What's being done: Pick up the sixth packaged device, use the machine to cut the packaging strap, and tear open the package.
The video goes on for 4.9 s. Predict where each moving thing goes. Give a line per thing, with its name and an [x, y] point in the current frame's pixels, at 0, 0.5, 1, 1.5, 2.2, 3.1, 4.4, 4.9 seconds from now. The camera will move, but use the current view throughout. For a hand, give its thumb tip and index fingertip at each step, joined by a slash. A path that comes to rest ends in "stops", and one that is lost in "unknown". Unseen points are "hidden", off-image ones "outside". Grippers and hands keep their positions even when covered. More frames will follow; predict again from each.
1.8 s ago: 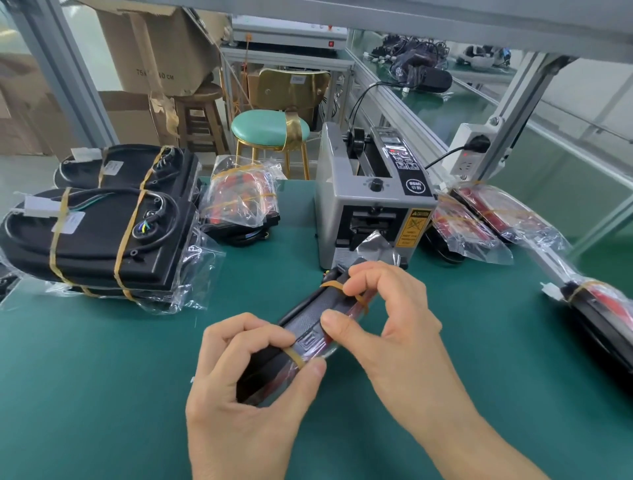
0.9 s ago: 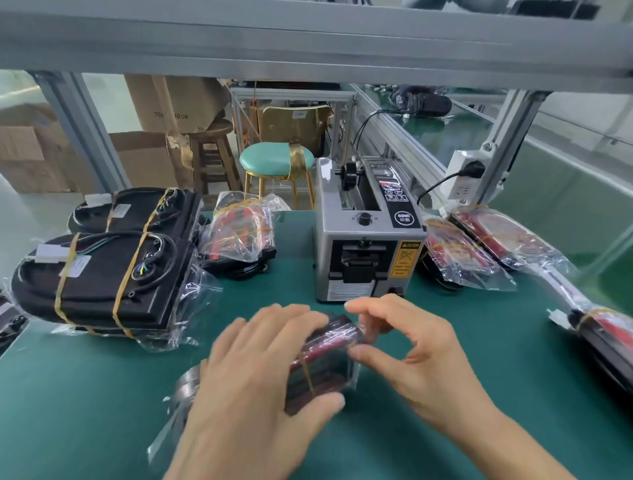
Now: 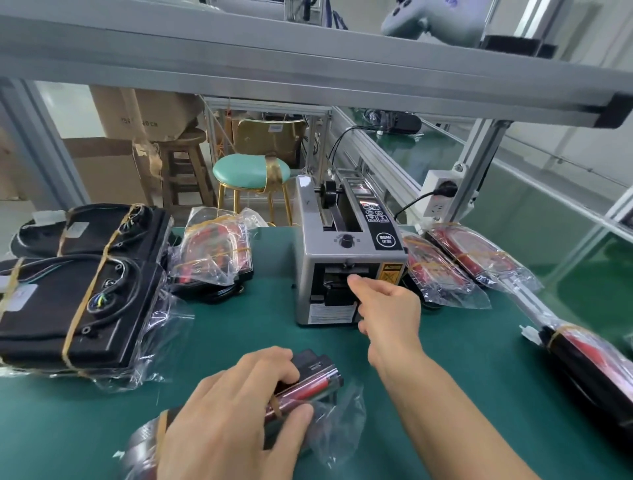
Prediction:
bagged black and red lamp with rubber bands: [242, 416] [236, 429] [237, 442] [234, 443] [237, 445] [236, 446] [247, 396] [236, 392]
small piece of black tape: hidden [355, 305] [339, 382] [320, 380] [317, 376] [342, 386] hidden hidden
left hand: [326, 426]/[317, 405] [329, 468]/[317, 409] [323, 451]/[311, 394] [324, 451]/[316, 395] [331, 456]/[334, 389] [321, 446]/[334, 407] [292, 407]/[251, 342] [269, 479]/[237, 358]
right hand: [348, 274]/[353, 279] [351, 305]/[361, 323] [328, 366]/[330, 379] [314, 388]/[325, 389] [317, 379]/[324, 396] [328, 363]/[334, 339] [293, 393]/[291, 343] [367, 298]/[360, 304]

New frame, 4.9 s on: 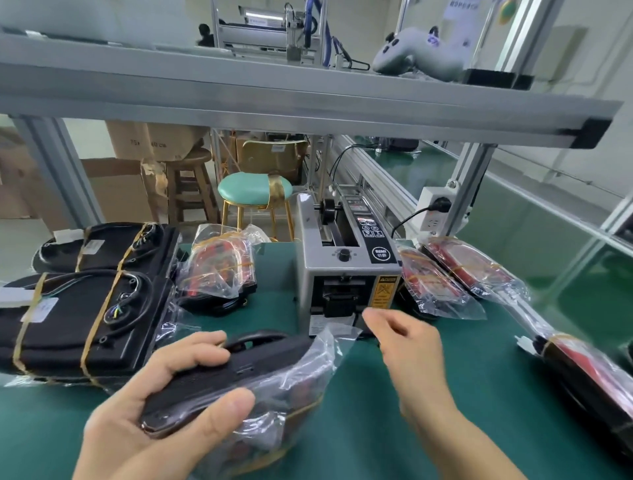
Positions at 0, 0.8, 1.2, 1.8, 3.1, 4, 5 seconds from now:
bagged black and red lamp with rubber bands: [242, 391] [241, 392] [284, 375] [288, 381] stops
small piece of black tape: hidden [357, 298] [310, 337] [308, 365] [311, 367] [312, 362] hidden
left hand: [272, 470]/[243, 361] [281, 419]/[250, 375] [323, 401]/[290, 359] [331, 394]/[300, 352] [343, 392]/[302, 365] [337, 393]/[288, 355] [336, 397]/[311, 370]
right hand: [363, 310]/[357, 315] [356, 290]/[374, 299] [322, 344]/[316, 347] [309, 359]/[302, 371] [313, 366]/[312, 379] [316, 361]/[315, 374] [317, 338]/[325, 313]

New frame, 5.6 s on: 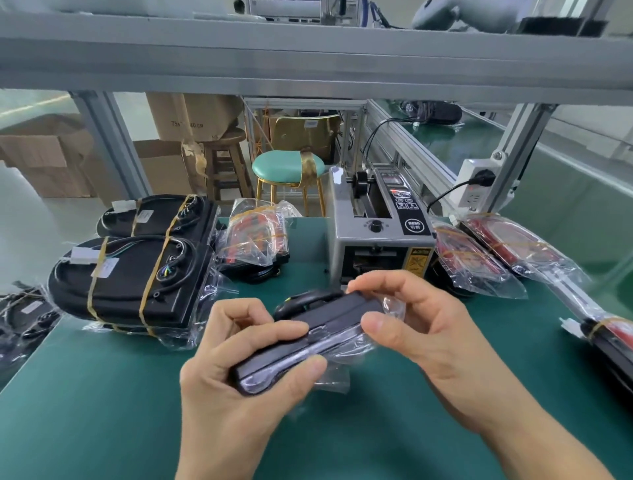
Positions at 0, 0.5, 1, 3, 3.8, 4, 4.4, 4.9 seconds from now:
bagged black and red lamp with rubber bands: [307, 339] [311, 348] [353, 348] [305, 358] [297, 389] [303, 391] stops
left hand: [332, 365]/[313, 320] [327, 380]/[317, 333] [262, 374]/[272, 341] [301, 422]/[276, 352] [330, 420]/[299, 367] [332, 415]/[305, 364] [332, 411]/[285, 376] [334, 405]/[283, 388]
right hand: [358, 328]/[349, 291] [367, 350]/[360, 302] [365, 381]/[355, 308] [374, 264]/[390, 268] [289, 368]/[294, 374] [293, 385]/[296, 389] [301, 377]/[297, 379] [295, 374]/[293, 384]

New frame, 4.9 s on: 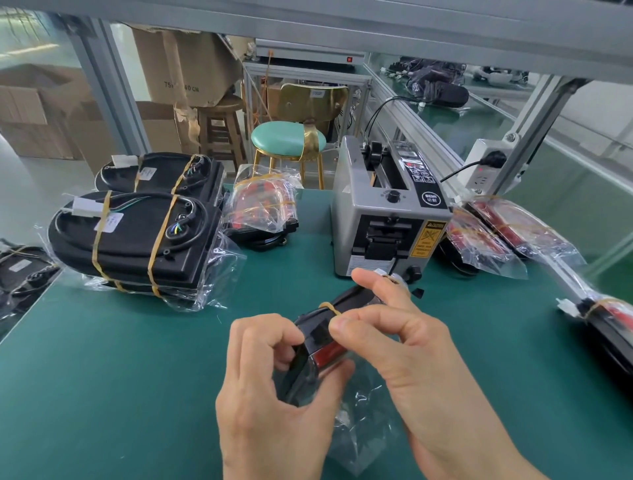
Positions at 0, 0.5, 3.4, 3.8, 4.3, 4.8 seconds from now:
bagged black and red lamp with rubber bands: [331, 344] [335, 337] [316, 338] [323, 332] [333, 327] [329, 328]
left hand: [357, 363]/[309, 344] [356, 347]/[322, 339] [299, 364]/[290, 332] [377, 315]/[350, 310] [365, 307]/[362, 323] [373, 325]/[360, 310]
right hand: [327, 329]/[321, 339] [330, 337]/[326, 342] [362, 352]/[359, 281] [367, 330]/[367, 291] [372, 331]/[366, 290] [376, 320]/[368, 296]

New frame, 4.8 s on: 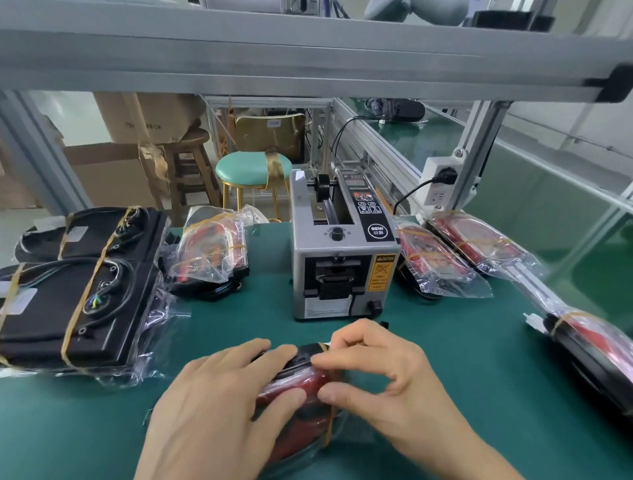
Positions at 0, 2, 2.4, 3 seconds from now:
bagged black and red lamp with rubber bands: [262, 406] [236, 434] [239, 432] [238, 429]
left hand: [309, 398]/[305, 371] [283, 412]/[302, 417] unknown
right hand: [314, 388]/[306, 361] [298, 384]/[297, 398] [300, 388]/[301, 403] [309, 360]/[309, 360]

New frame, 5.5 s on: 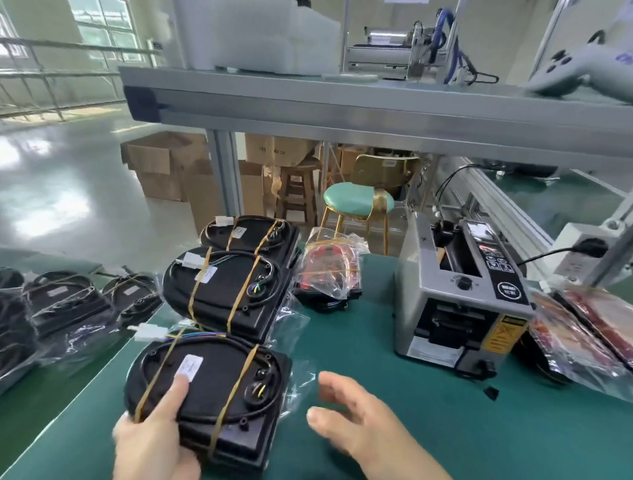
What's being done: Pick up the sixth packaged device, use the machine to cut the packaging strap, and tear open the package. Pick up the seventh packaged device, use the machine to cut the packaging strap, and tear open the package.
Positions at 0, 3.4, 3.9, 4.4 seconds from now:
bagged black and red lamp with rubber bands: [208, 396] [290, 308] stops
bagged red lamp with black stripe: [572, 346] [443, 364] [453, 370] [464, 423]
right hand: [307, 408]/[317, 368] [454, 365]/[452, 307] [465, 368]/[459, 308] [524, 418]/[507, 434]

